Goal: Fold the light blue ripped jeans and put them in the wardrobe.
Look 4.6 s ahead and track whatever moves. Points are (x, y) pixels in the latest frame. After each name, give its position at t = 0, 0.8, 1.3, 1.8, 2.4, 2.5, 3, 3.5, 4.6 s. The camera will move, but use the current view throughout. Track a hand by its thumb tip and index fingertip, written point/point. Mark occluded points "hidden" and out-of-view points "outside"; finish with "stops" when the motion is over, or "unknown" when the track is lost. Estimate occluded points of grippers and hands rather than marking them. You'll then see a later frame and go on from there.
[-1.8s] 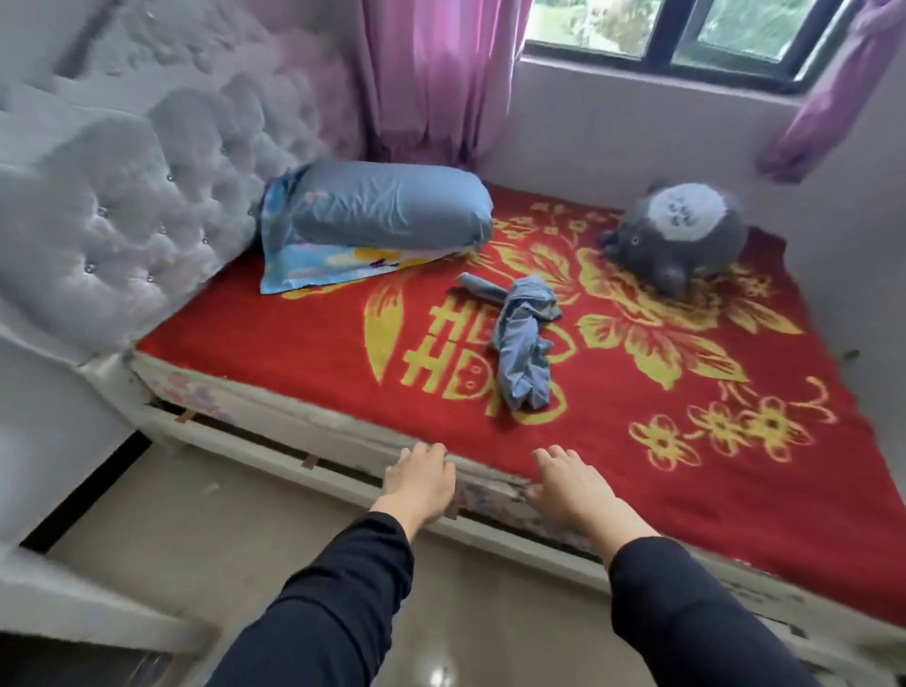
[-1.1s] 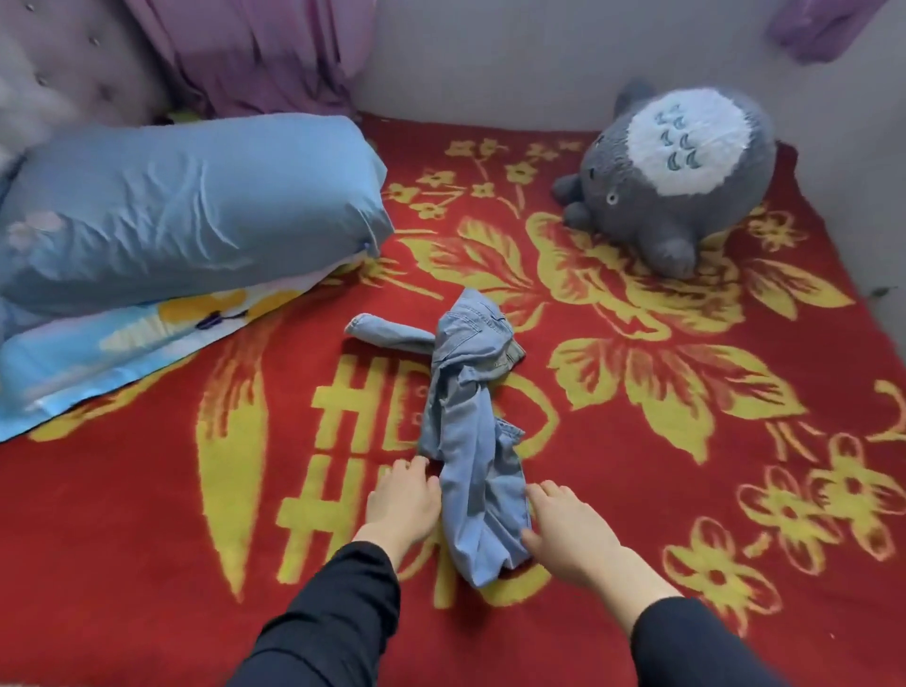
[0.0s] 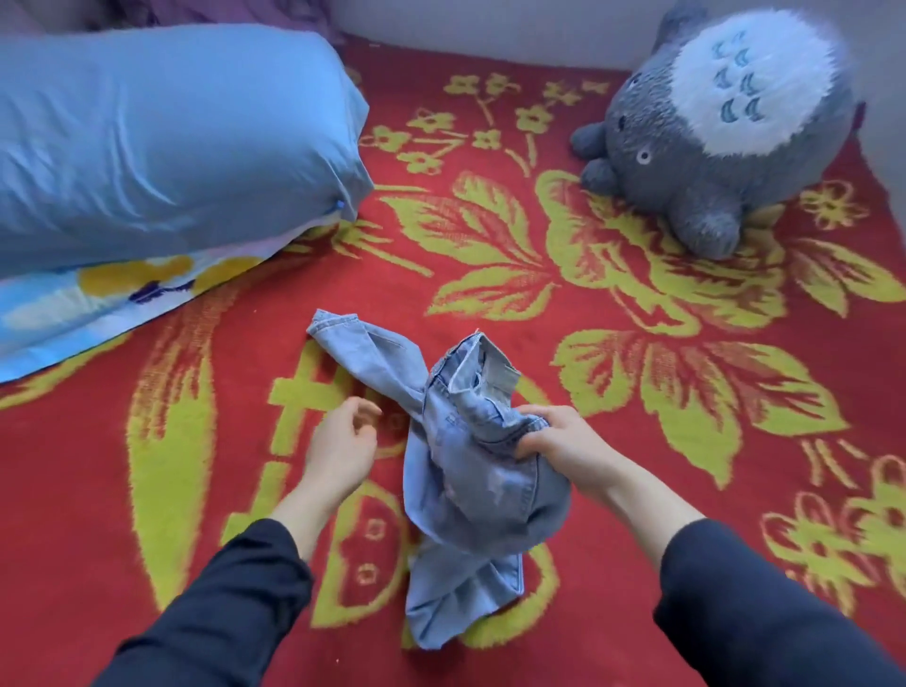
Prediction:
light blue ripped jeans: (467, 475) outside (810, 580) (877, 105) (626, 444) (619, 464) (601, 500) (601, 503) (604, 537)
left hand: (361, 432)/(383, 407) (652, 626)/(627, 626) (656, 394)/(642, 391) (558, 196)/(601, 166) (494, 645)/(498, 633) outside outside outside outside
right hand: (519, 458)/(494, 434) outside outside outside (828, 631)/(802, 630) (823, 671)/(803, 675) outside outside outside

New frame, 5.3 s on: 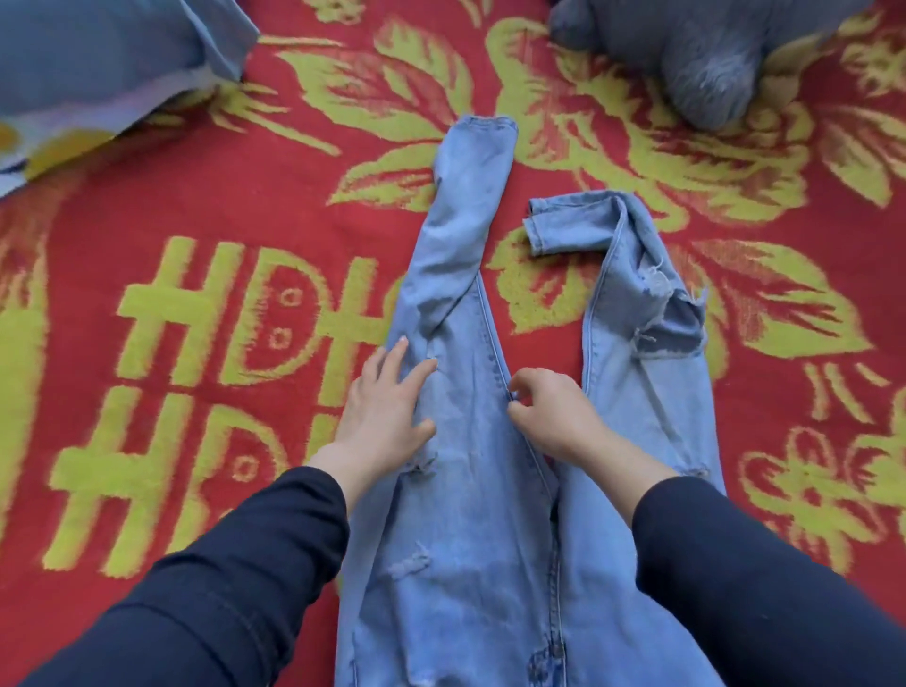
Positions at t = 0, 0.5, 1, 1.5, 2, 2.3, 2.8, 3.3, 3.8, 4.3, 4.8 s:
light blue ripped jeans: (531, 467) (481, 394) (446, 371) (461, 376) (443, 359) (458, 364) (587, 414) (627, 404) (589, 394) (553, 435) (541, 473)
left hand: (429, 414)/(431, 350) (427, 343)/(401, 273) (397, 290)/(368, 270) (356, 270)/(350, 288) (360, 249)/(349, 280) (361, 248)/(348, 283) (504, 296)/(503, 283) (634, 227)/(640, 230) (623, 189)/(580, 140) (543, 385)/(524, 343) (753, 637)/(708, 614)
right hand: (520, 399)/(508, 394) (460, 214)/(485, 223) (392, 148)/(394, 139) (457, 193)/(470, 185) (444, 111)/(449, 97) (445, 171)/(461, 151) (642, 248)/(645, 248) (689, 244)/(682, 242) (696, 217)/(710, 197) (684, 356)/(702, 368) (753, 485)/(754, 494)

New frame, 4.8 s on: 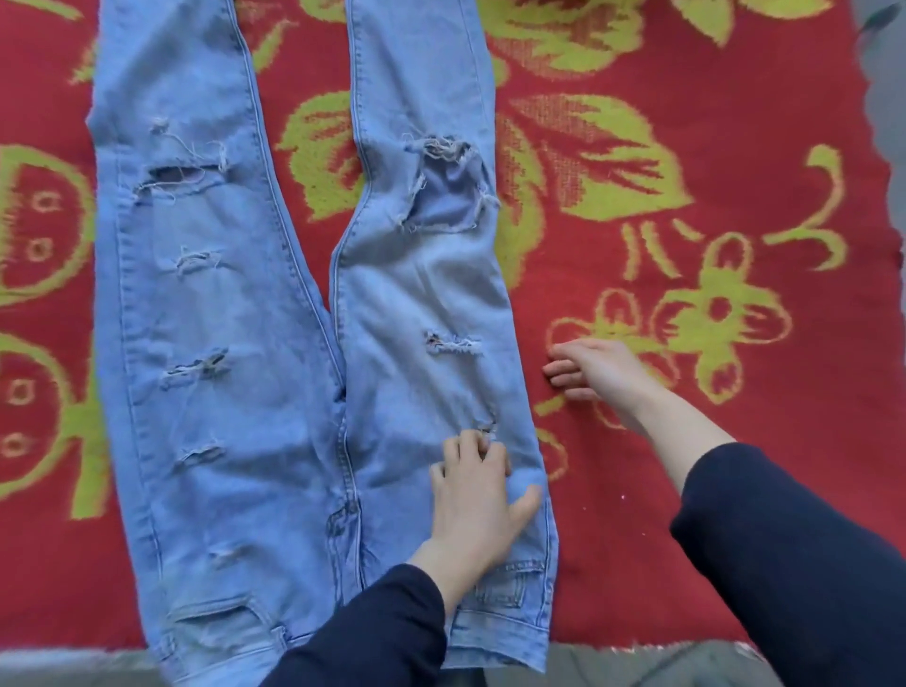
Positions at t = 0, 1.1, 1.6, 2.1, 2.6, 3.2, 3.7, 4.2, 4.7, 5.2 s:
light blue ripped jeans: (343, 361) (188, 373) (194, 372) (242, 299) (205, 254) (224, 255) (201, 266) (211, 312) (217, 345) (215, 409)
left hand: (535, 482)/(504, 470) (134, 600)/(134, 598) (124, 504)/(117, 481) (175, 297)/(121, 217) (137, 225)/(140, 207) (134, 232)/(143, 212) (114, 226)/(96, 261) (122, 258)/(125, 232) (106, 450)/(113, 474) (171, 642)/(177, 627)
right hand: (551, 348)/(548, 357) (156, 423)/(169, 354) (196, 353)/(218, 307) (294, 154)/(324, 160) outside (147, 27)/(171, 45) (123, 61)/(133, 34) (253, 282)/(267, 222) (292, 453)/(361, 403) (319, 611)/(353, 612)

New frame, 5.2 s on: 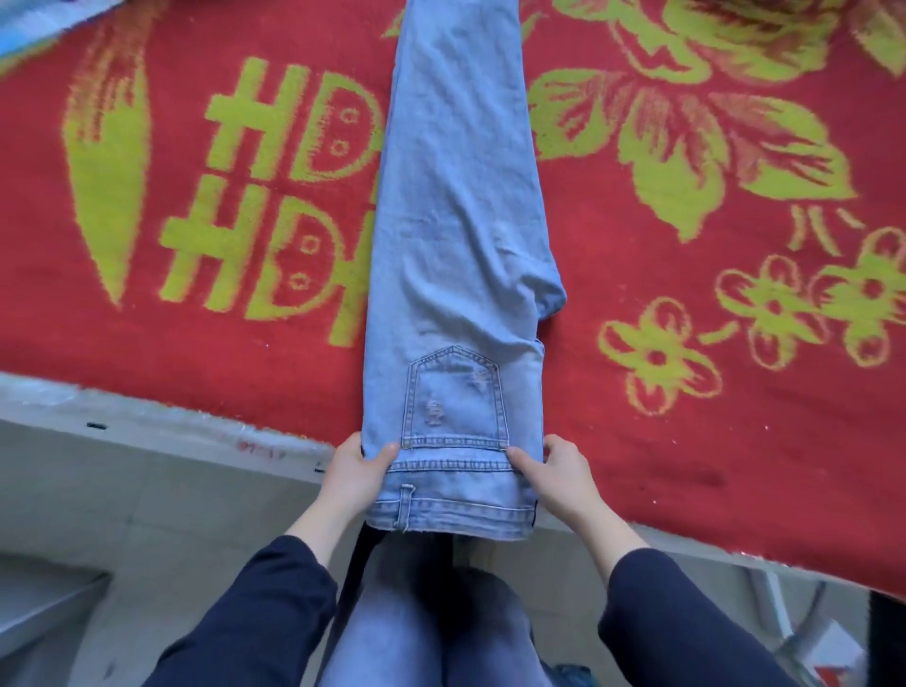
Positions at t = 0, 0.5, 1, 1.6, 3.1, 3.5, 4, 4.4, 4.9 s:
light blue ripped jeans: (460, 276) (481, 360) (465, 248) (457, 176) (491, 260) (475, 271) (470, 282) (475, 335) (379, 640)
left hand: (395, 444)/(391, 441) (409, 490)/(384, 460) (382, 196)/(392, 208) (420, 132)/(396, 98) (441, 257)/(417, 273) (417, 219)/(415, 213) (438, 246)/(420, 204) (433, 327)/(442, 289) (311, 654)/(303, 577)
right hand: (509, 449)/(528, 462) (556, 491)/(571, 494) (570, 207)/(554, 225) (494, 163)/(506, 141) (549, 257)/(566, 247) (514, 212)/(516, 203) (497, 250)/(490, 197) (531, 309)/(507, 284) (454, 542)/(438, 517)

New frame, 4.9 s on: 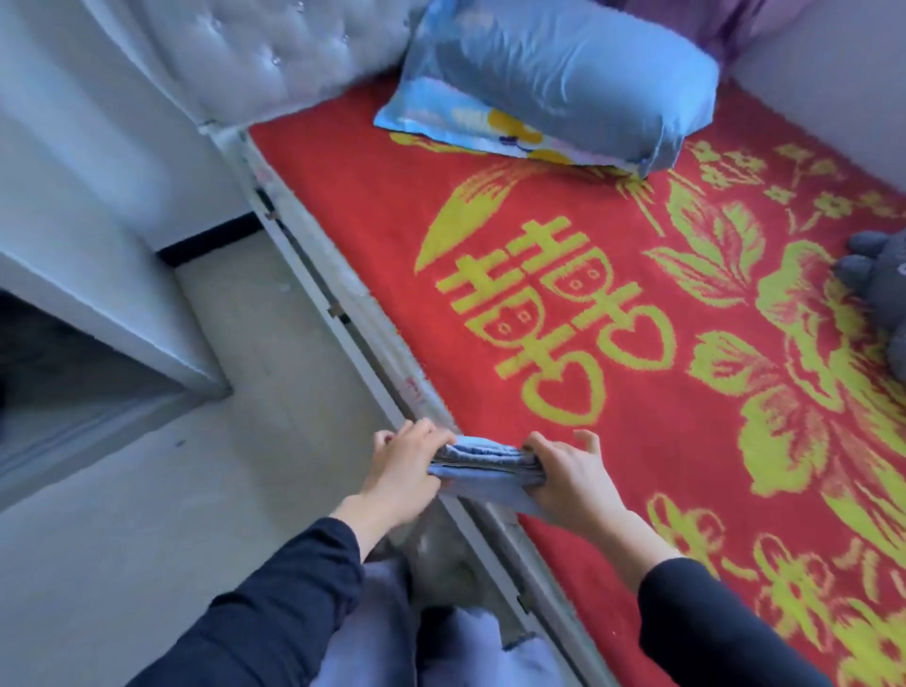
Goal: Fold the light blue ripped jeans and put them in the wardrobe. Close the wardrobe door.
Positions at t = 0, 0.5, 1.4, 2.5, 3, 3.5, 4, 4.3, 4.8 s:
light blue ripped jeans: (486, 473) (107, 544) outside (45, 394) (4, 385) (4, 385) (4, 385) (4, 385) hidden
left hand: (435, 467)/(456, 436) (44, 561)/(33, 529) outside (19, 439)/(26, 425) outside outside outside outside unknown
right hand: (527, 478)/(530, 461) (151, 498)/(133, 481) outside (82, 408)/(71, 400) (18, 417)/(14, 400) outside outside unknown

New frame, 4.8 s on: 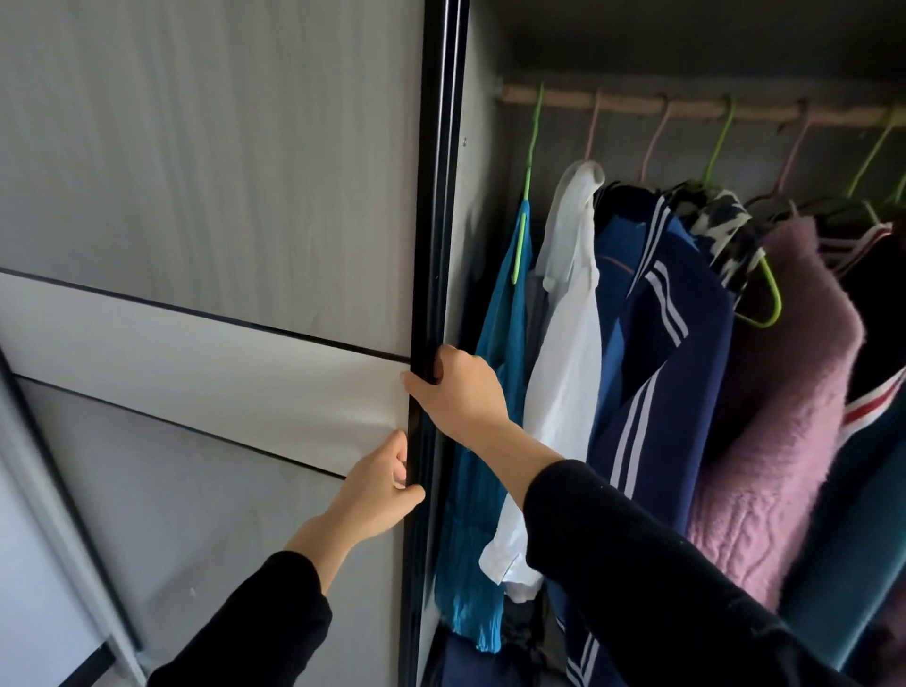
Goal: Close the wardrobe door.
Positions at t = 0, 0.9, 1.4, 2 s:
grey sliding wardrobe door: (219, 375) (423, 411) (625, 462) (879, 516)
left hand: (412, 489)/(400, 471) (593, 532)/(606, 460) (788, 581)/(852, 464) outside
right hand: (408, 370)/(433, 383) (695, 437)/(730, 455) outside outside

